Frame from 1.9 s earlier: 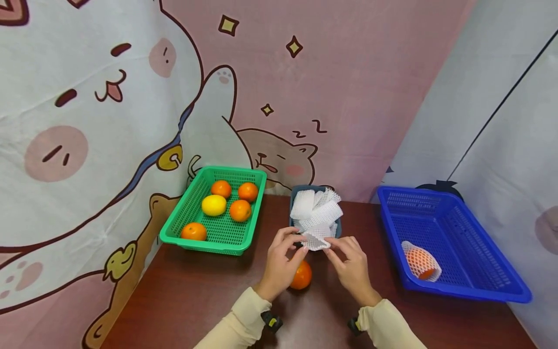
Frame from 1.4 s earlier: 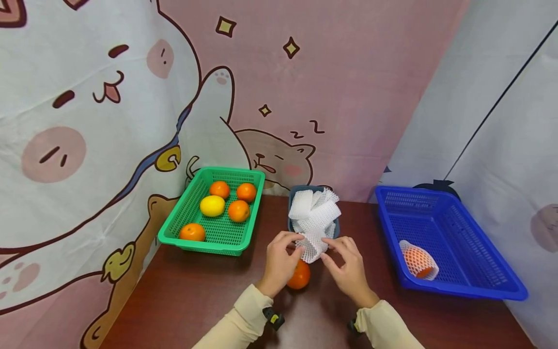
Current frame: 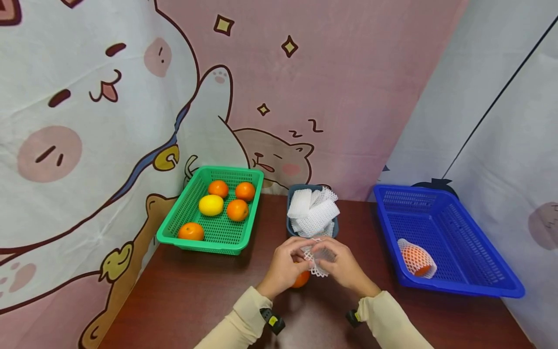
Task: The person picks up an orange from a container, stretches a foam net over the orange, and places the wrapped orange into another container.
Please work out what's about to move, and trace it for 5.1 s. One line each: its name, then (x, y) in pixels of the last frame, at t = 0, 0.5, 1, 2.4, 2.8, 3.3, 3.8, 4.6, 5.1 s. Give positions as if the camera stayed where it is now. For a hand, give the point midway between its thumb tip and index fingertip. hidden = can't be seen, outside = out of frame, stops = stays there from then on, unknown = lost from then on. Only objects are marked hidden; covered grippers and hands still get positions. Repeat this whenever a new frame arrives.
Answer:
orange: (300, 278) (300, 278) (300, 278) (294, 270) (293, 258) (302, 256) (309, 262) stops
left hand: (321, 253) (315, 252) (313, 254) (302, 267) (298, 256) (307, 255) (313, 260) (312, 259) (309, 258)

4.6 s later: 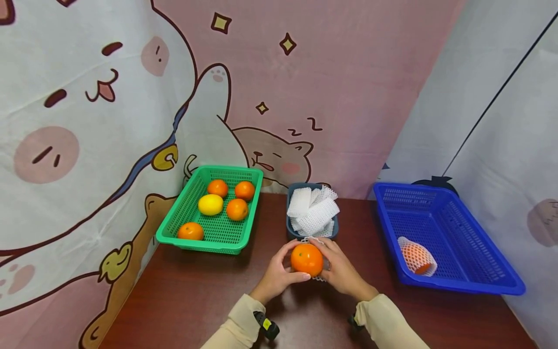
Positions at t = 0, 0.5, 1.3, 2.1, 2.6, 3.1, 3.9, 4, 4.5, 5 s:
orange: (307, 260) (306, 260) (303, 261) (299, 258) (300, 254) (300, 253) (297, 248) (296, 248) (297, 250) (301, 252)
white foam net: (323, 260) (321, 259) (316, 244) (310, 245) (307, 239) (305, 239) (304, 242) stops
left hand: (311, 258) (309, 257) (311, 260) (311, 258) (304, 253) (304, 249) (302, 245) (302, 246) (299, 244) (305, 250)

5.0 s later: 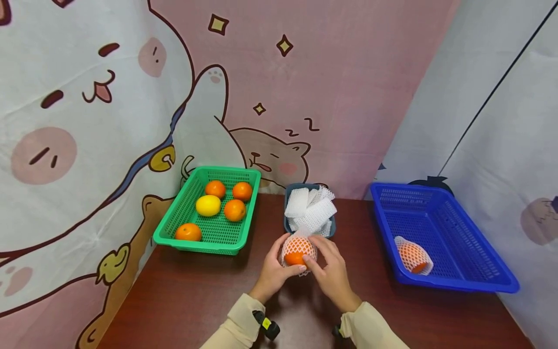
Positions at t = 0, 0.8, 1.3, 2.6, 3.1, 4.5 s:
white foam net: (299, 245) (297, 244) (297, 244) (298, 246) (297, 246) (309, 254)
right hand: (313, 248) (313, 255) (312, 261) (311, 257) (305, 264) (320, 253)

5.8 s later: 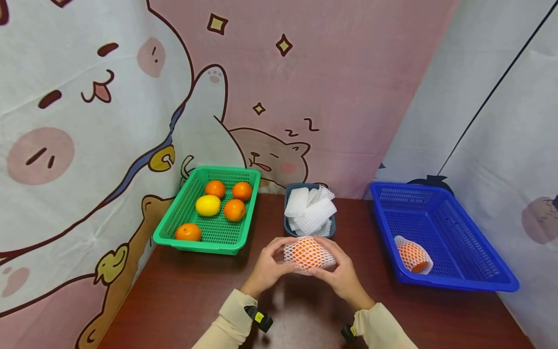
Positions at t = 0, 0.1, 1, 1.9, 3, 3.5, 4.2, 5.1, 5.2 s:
orange: (307, 253) (307, 253) (336, 252) (450, 244) (444, 260) (444, 260) stops
white foam net: (309, 254) (309, 254) (334, 252) (446, 243) (441, 260) (442, 260) (442, 261) (453, 266) (453, 266)
left hand: (305, 253) (305, 253) (302, 249) (290, 247) (212, 226) (199, 225) (203, 231) (206, 229) (206, 226)
right hand: (319, 254) (319, 254) (344, 251) (458, 243) (454, 262) (454, 262) (454, 261) (434, 215) (420, 211)

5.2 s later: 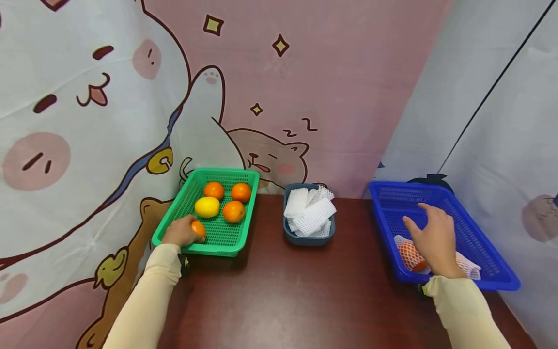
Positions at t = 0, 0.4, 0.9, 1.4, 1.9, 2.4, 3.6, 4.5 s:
orange: (195, 230) (198, 222) (208, 220) (226, 221) (244, 229) (273, 253) (288, 271) (290, 269)
white foam net: (316, 215) (316, 215) (316, 215) (316, 215) (315, 217) (315, 219) (322, 219) (330, 229)
left hand: (205, 228) (206, 220) (217, 216) (236, 217) (256, 228) (285, 252) (299, 268) (300, 265)
right hand: (420, 211) (369, 210) (341, 212) (339, 213) (337, 211) (339, 217) (348, 221) (357, 232)

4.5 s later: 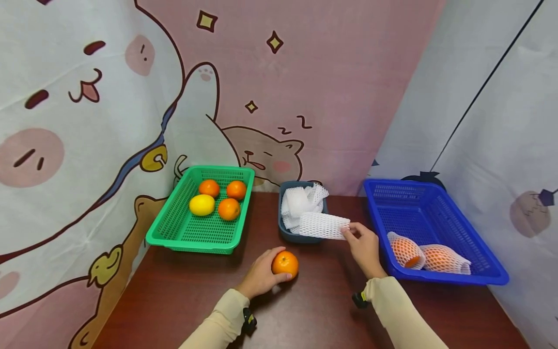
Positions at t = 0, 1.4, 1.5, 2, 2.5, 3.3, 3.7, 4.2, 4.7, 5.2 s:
white foam net: (324, 226) (308, 243) (308, 244) (303, 245) (305, 255) (306, 257) (307, 257) (307, 254) (309, 259) (309, 260)
left hand: (295, 262) (291, 241) (291, 242) (293, 240) (304, 250) (307, 254) (309, 257) (313, 252) stops
right hand: (351, 229) (334, 249) (333, 249) (341, 239) (308, 244) (317, 261) (320, 260) (316, 252) (317, 254) (314, 258)

